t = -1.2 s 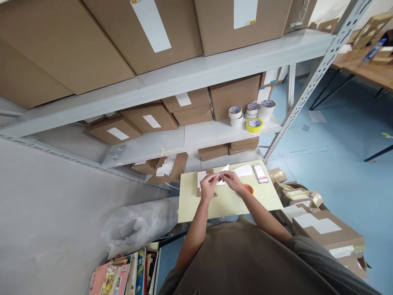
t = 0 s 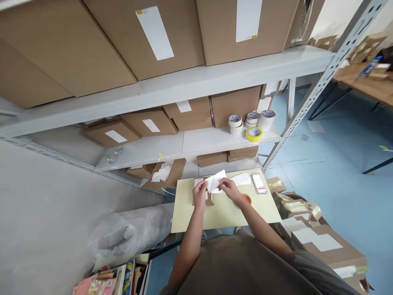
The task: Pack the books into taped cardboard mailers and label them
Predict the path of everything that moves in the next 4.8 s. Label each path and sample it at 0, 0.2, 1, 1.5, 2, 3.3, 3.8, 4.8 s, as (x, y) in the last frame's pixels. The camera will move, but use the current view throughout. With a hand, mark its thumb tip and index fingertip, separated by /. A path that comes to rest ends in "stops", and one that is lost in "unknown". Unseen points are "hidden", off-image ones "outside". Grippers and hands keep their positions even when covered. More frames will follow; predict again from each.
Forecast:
white shipping label: (216, 181) (209, 183) (145, 192) (154, 191) (191, 188) (206, 190) (193, 193) (221, 186)
small taped cardboard mailer: (204, 192) (204, 192) (204, 192) (204, 192) (204, 192) (204, 192) (193, 193) (222, 181)
white label backing paper: hidden (214, 176) (162, 177) hidden hidden hidden hidden hidden
left hand: (209, 182)/(209, 182) (205, 183)/(206, 183) (137, 196)/(142, 196) (152, 197)/(156, 197) (187, 194)/(186, 190) (211, 196)/(208, 188) (196, 203)/(192, 189) (210, 196)/(210, 186)
right hand: (218, 185)/(220, 187) (209, 184)/(213, 186) (161, 178)/(168, 176) (156, 190)/(159, 196) (192, 195)/(194, 196) (211, 214)/(211, 199) (206, 207)/(209, 200) (220, 202)/(221, 204)

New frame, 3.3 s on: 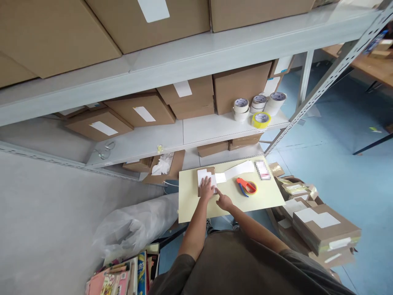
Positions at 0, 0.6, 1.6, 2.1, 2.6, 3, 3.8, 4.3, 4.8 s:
white shipping label: (210, 180) (198, 184) (227, 176) (309, 205) (330, 206) hidden hidden hidden hidden
small taped cardboard mailer: (206, 181) (196, 183) (226, 170) (291, 192) (302, 194) (294, 189) stops
left hand: (216, 186)/(212, 178) (201, 194)/(196, 180) (217, 187)/(215, 176) (291, 208)/(289, 193) (313, 199)/(310, 184) (294, 187)/(296, 177) (226, 173)/(224, 164) (222, 177)/(220, 170) (230, 187)/(227, 180)
right hand: (217, 203)/(216, 189) (212, 196)/(214, 189) (228, 192)/(228, 193) (300, 220)/(302, 215) (329, 215)/(331, 211) (321, 209)/(324, 201) (257, 179)/(258, 170) (249, 180)/(248, 172) (240, 191)/(242, 186)

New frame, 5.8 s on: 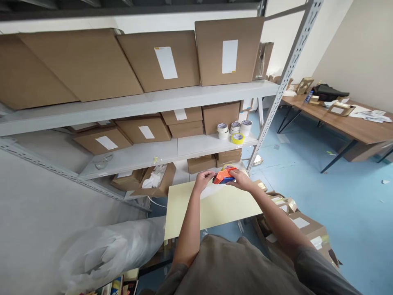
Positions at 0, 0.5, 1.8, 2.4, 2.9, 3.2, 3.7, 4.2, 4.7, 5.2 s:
orange and blue tape dispenser: (225, 176) (204, 174) (202, 145) (206, 145) stops
small colorful picture book: outside outside outside outside outside outside outside outside outside (175, 211)
left hand: (215, 173)/(216, 174) (184, 169)/(189, 169) (185, 171)/(180, 166) (185, 179)/(183, 175) (148, 221)/(145, 216) (99, 278)/(94, 275) outside outside outside (171, 224)/(170, 222)
right hand: (225, 184)/(226, 177) (206, 180)/(207, 171) (206, 147)/(203, 141) (205, 175)/(201, 169) (172, 202)/(167, 194) (130, 251)/(122, 245) outside outside outside/(88, 286) (177, 199)/(178, 194)

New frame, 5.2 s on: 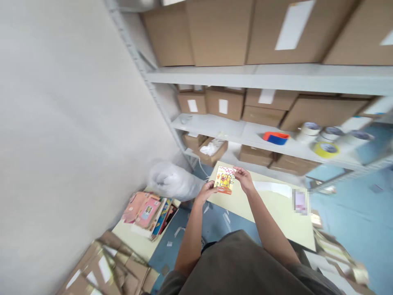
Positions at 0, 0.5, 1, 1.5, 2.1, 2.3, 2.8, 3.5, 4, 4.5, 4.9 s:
small colorful picture book: (225, 180) (271, 175) (267, 164) (258, 154) (258, 147) (258, 151) (255, 156) (228, 180) (224, 173) (220, 167) (220, 167)
left hand: (220, 188)/(218, 186) (269, 180)/(265, 175) (266, 175)/(264, 165) (254, 159)/(255, 152) (259, 155)/(258, 150) (254, 153)/(254, 148) (248, 158)/(245, 151) (225, 182)/(221, 179) unknown
right hand: (232, 172)/(233, 169) (282, 185)/(281, 183) (270, 172)/(271, 170) (266, 160)/(270, 156) (257, 159)/(257, 155) (265, 157)/(267, 153) (261, 161)/(262, 159) (236, 182)/(237, 183) unknown

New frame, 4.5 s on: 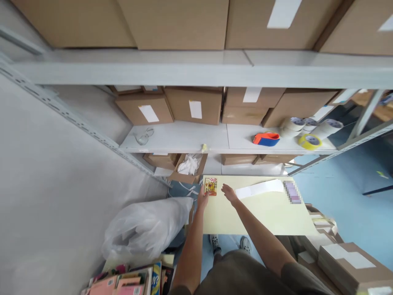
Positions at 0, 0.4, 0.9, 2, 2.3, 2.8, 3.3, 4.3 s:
orange and blue tape dispenser: (266, 139) (266, 139) (266, 139) (281, 167) (284, 195) (290, 209) (293, 212) (293, 212)
left hand: (210, 189)/(205, 183) (224, 169)/(219, 159) (266, 159)/(262, 148) (242, 179)/(242, 173) (251, 189)/(251, 183) (266, 205)/(265, 199) (242, 222)/(239, 211) (137, 262)/(133, 255)

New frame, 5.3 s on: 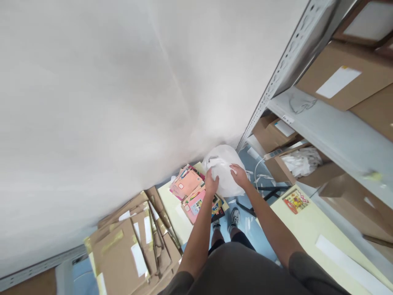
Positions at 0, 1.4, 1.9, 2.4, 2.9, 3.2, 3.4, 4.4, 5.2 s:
small colorful picture book: (296, 201) (296, 201) (296, 201) (296, 201) (296, 201) (296, 201) (296, 201) (299, 209) (288, 227)
translucent bubble wrap sheet: (222, 174) (363, 294) outside (327, 265) (331, 266) stops
right hand: (231, 170)/(227, 167) outside/(350, 283) outside/(351, 292) (339, 279)/(341, 275) (314, 267)/(327, 260) (314, 267)/(326, 258) (316, 256)/(325, 246) (306, 218)/(304, 212) (284, 243)/(285, 228)

